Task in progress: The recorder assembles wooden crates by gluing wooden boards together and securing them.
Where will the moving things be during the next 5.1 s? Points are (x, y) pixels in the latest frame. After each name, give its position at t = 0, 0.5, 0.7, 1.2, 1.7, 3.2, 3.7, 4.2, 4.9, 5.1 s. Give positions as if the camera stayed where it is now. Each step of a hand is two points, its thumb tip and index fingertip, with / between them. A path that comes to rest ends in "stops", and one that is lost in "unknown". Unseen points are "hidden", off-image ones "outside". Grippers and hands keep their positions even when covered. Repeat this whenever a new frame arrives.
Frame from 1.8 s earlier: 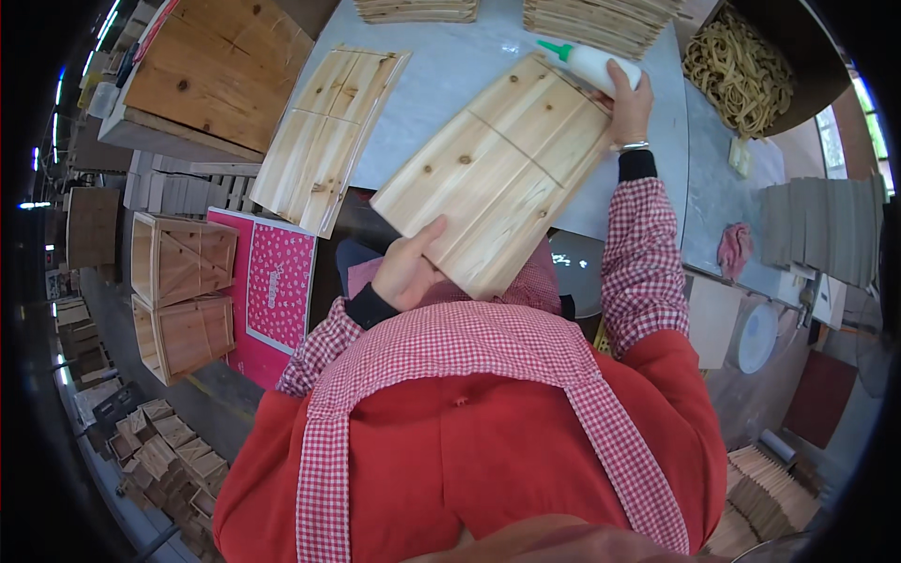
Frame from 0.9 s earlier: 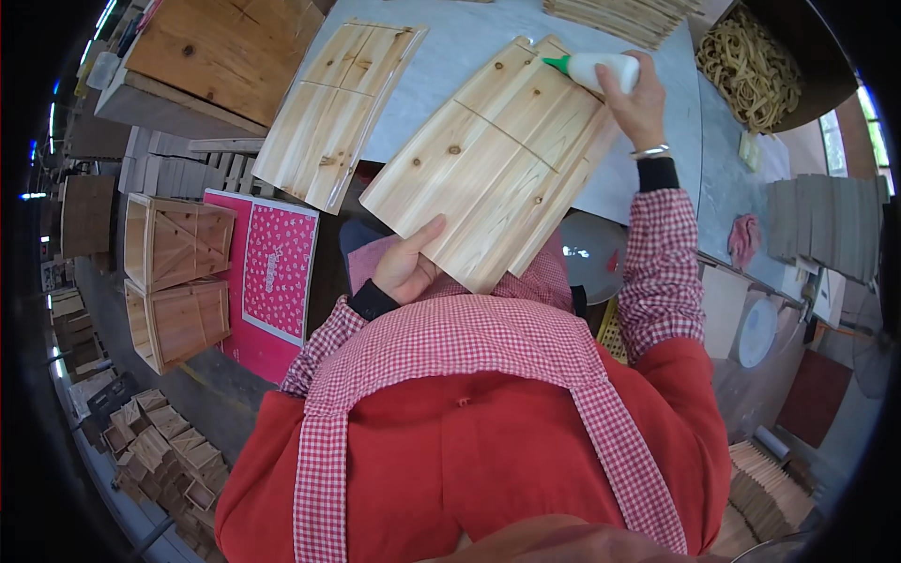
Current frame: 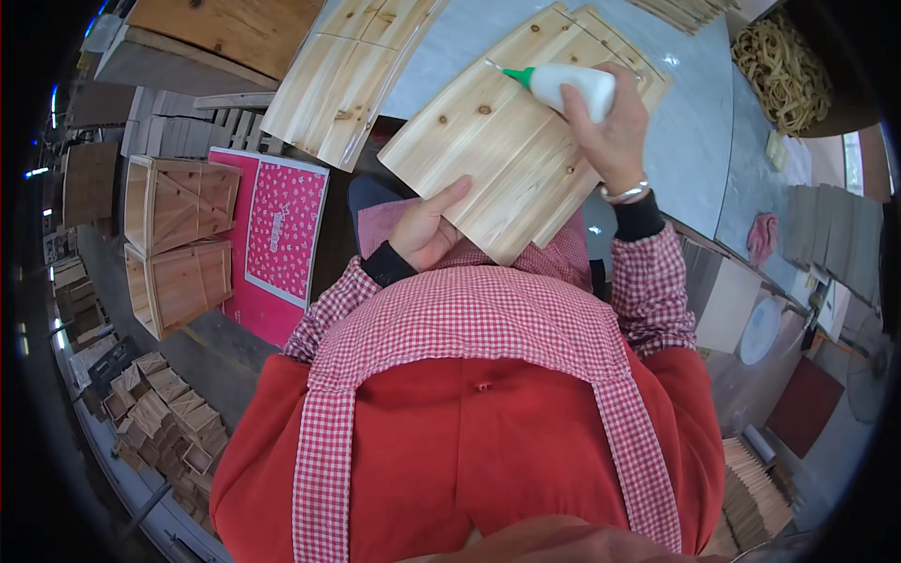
white glue bottle with green nozzle: (566, 89) (687, 161) (709, 140) (708, 94) (662, 154) (692, 175) (656, 59) (657, 33) (588, 58) (604, 76)
grooved pine side board: (509, 105) (512, 100) (511, 112) (510, 113) (493, 86) hidden hidden hidden hidden hidden
grooved pine side board: (570, 190) (570, 190) (570, 190) (570, 190) (570, 190) (570, 190) (570, 190) (546, 97) (530, 107) (529, 110)
right hand: (569, 89)/(598, 70) (701, 166)/(716, 158) (729, 149)/(728, 146) (724, 93)/(722, 101) (686, 151)/(688, 139) (726, 192)/(718, 173) (664, 57)/(681, 61) (659, 29)/(683, 29) (591, 55)/(618, 50) (613, 73)/(637, 64)

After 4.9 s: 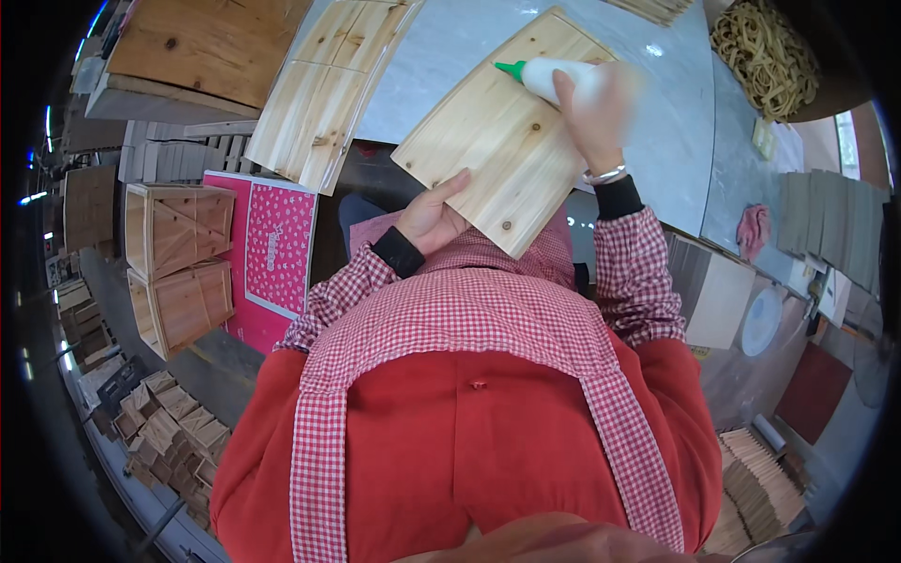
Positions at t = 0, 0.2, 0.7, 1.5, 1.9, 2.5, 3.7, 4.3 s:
white glue bottle with green nozzle: (560, 80) (577, 97) (674, 170) (691, 116) (653, 173) (617, 210) (764, 180) (764, 180)
grooved pine side board: (504, 134) (503, 136) (518, 113) (515, 121) (511, 107) (505, 106) (481, 78) (451, 72)
left hand: (466, 174)/(483, 166) (471, 180)/(486, 171) (467, 159)/(482, 149) (449, 169)/(468, 160) (451, 140)/(469, 131) (465, 128)/(482, 118) (418, 157)/(438, 136) (391, 164)/(416, 139)
right hand: (563, 77)/(591, 69) (585, 93)/(610, 82) (679, 167)/(691, 165) (708, 113)/(706, 121) (672, 168)/(676, 164) (634, 208)/(643, 195) (750, 221)/(762, 211) unknown

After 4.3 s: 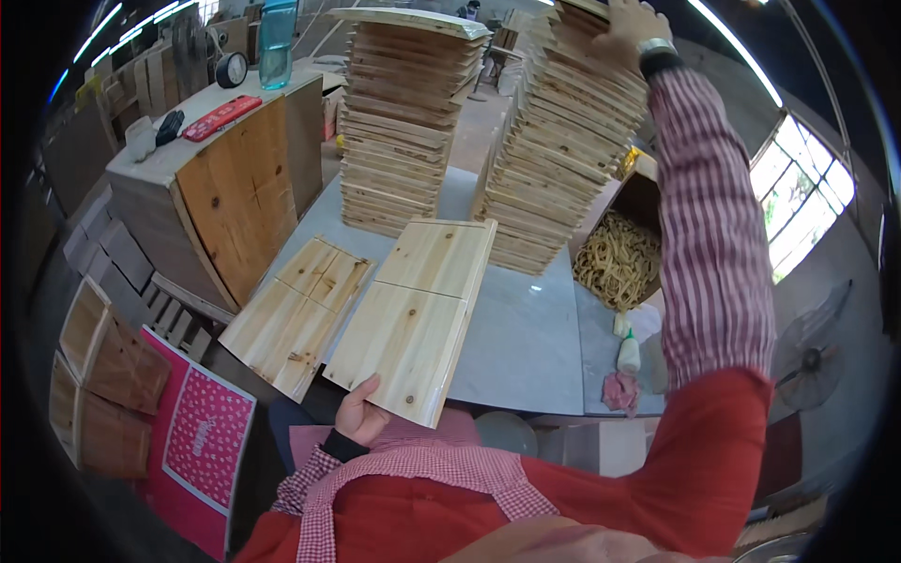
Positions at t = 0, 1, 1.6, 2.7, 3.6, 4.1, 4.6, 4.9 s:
grooved pine side board: (415, 317) (362, 331) (396, 314) (442, 286) (456, 331) (463, 339) (433, 309) (438, 305)
framed pine panel: (591, 11) (516, 336) (481, 343) stops
small pale plywood square: hidden hidden hidden hidden hidden (604, 335) (542, 293) (532, 248)
left hand: (378, 377)/(392, 363) (337, 401)/(338, 372) (399, 375)/(387, 350) (428, 362)/(410, 337) (455, 410)/(444, 379) (466, 423)/(454, 398) (439, 377)/(433, 360) (442, 372)/(438, 359)
right hand: (619, 33)/outside (554, 414)/(545, 389) (472, 420)/(477, 382) (633, 363)/(643, 353) unknown

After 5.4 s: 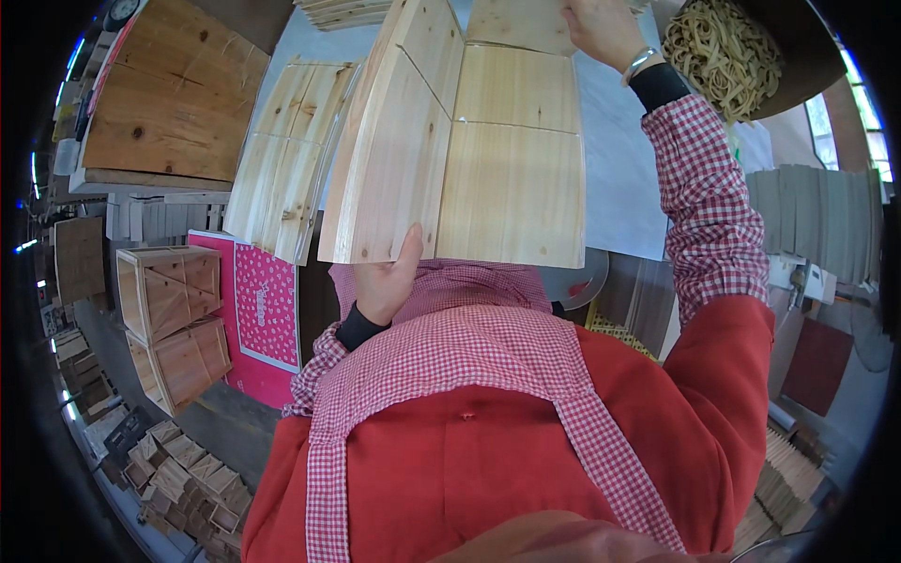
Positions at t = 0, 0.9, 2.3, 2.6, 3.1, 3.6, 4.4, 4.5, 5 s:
grooved pine side board: (394, 134) (420, 125) (486, 140) (398, 157) (393, 176) (401, 168) (392, 167) (390, 162) (399, 83)
brownish plywood divider sheet: hidden hidden (691, 325) (697, 341) (544, 172) (510, 93) (503, 83) (503, 83) (516, 44)
left hand: (416, 232)/(410, 216) (436, 241)/(424, 219) (428, 248)/(412, 204) (415, 270)/(402, 228) (433, 278)/(414, 250) (442, 250)/(431, 232) (435, 246)/(422, 216) (433, 246)/(417, 213) (435, 222)/(426, 198)
right hand: (572, 10)/outside (532, 1)/outside (688, 331)/(703, 362) (691, 359)/(679, 376) (605, 191)/(612, 172) (554, 89)/(560, 67) (548, 70)/(553, 60) (544, 68)/(548, 55) (553, 32)/(554, 14)

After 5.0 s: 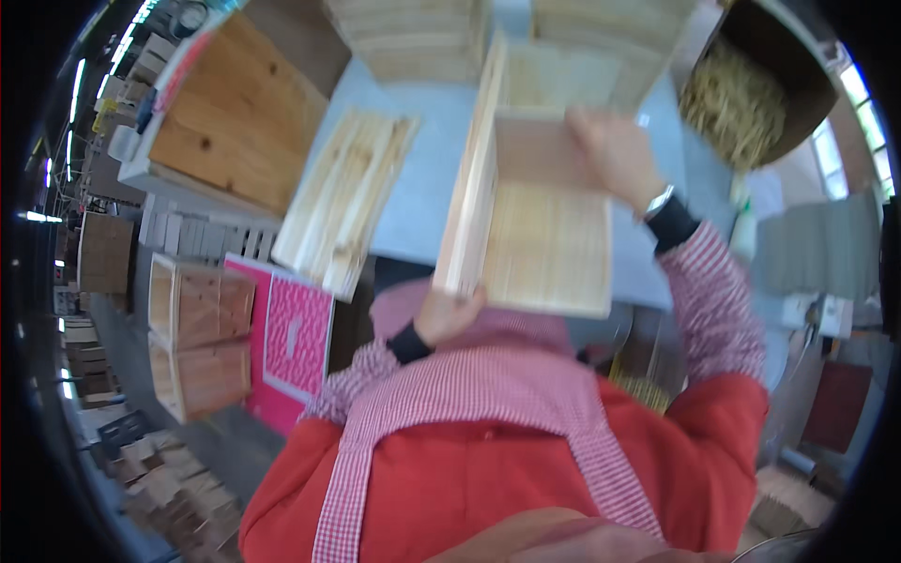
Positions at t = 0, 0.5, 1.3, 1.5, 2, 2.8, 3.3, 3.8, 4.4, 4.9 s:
grooved pine side board: hidden outside outside (349, 64) (773, 268) (668, 235) (659, 231) (641, 233) (631, 237) (625, 256)
grooved pine side board: (474, 176) (470, 229) (447, 289) (447, 289) (447, 289) (466, 209) (472, 205) (459, 214) (449, 228) (465, 259)
brownish plywood divider sheet: (549, 151) (548, 191) (548, 191) (548, 191) (548, 191) (548, 191) (548, 191) (548, 191) (548, 191) (555, 204)
left hand: (483, 292)/(475, 272) (460, 349)/(471, 316) (207, 7)/outside (334, 230)/(380, 151) (463, 197)/(480, 162) (511, 69)/(514, 69) (516, 70)/(516, 74) (508, 83)/(507, 86) (512, 92)/(509, 88) (532, 184)/(544, 167)
right hand: (579, 143)/(580, 129) outside (551, 236)/(569, 175) (421, 291)/(440, 211) (710, 350)/(730, 339) (659, 301)/(667, 280) (652, 318)/(666, 279) (631, 330)/(649, 282) (611, 325)/(614, 315) (606, 330)/(614, 312)

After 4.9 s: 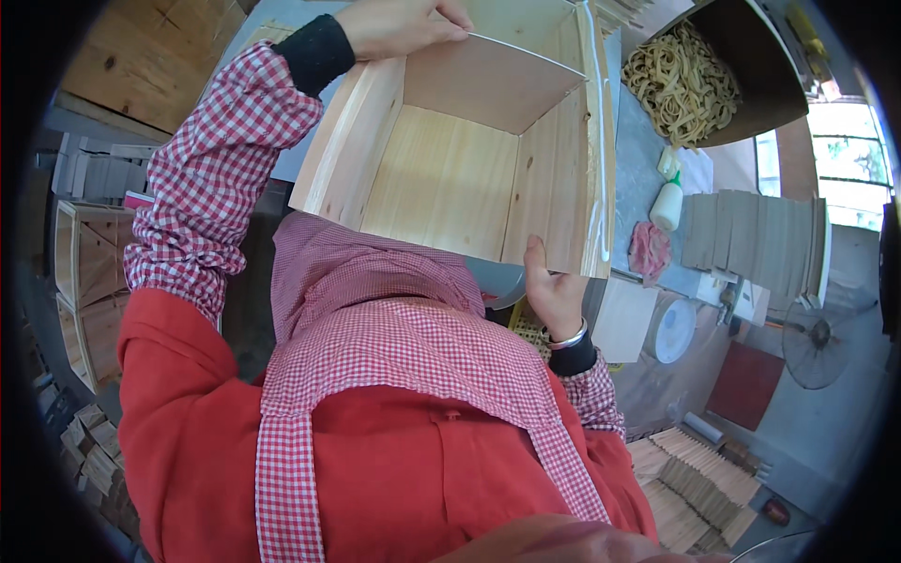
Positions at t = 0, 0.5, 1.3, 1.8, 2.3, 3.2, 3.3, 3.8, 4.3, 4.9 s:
grooved pine side board: (566, 158) (563, 161) (554, 180) (570, 165) (589, 192) (363, 360) (423, 319) (479, 279) (472, 271) (489, 268)
grooved pine side board: (355, 134) (354, 138) (338, 161) (352, 122) (390, 134) (390, 134) (390, 134) (402, 115) (402, 127) (368, 198)
framed pine panel: (227, 126) (227, 126) (227, 126) (227, 126) (227, 126) (495, 13) (522, 23) (516, 130) (518, 119) (507, 106)
brownish plywood divider sheet: (486, 82) (484, 86) (464, 108) (416, 123) (416, 123) hidden hidden hidden hidden hidden
left hand: (461, 45)/(480, 30) (461, 40)/(463, 37) (446, 50)/(449, 46) (340, 119)/(357, 105) (213, 184)/(196, 182) (322, 226)/(334, 163) (388, 219)/(416, 169) (358, 273)/(333, 188) (364, 248)/(360, 196) (348, 205)/(354, 165)
right hand: (535, 242)/(547, 221) (532, 244)/(544, 223) (514, 258)/(539, 232) (561, 239)/(577, 217) (585, 272)/(598, 250) (404, 323)/(338, 270) (478, 250)/(450, 167) (577, 274)/(535, 210) (561, 257)/(511, 190) (530, 224)/(491, 170)

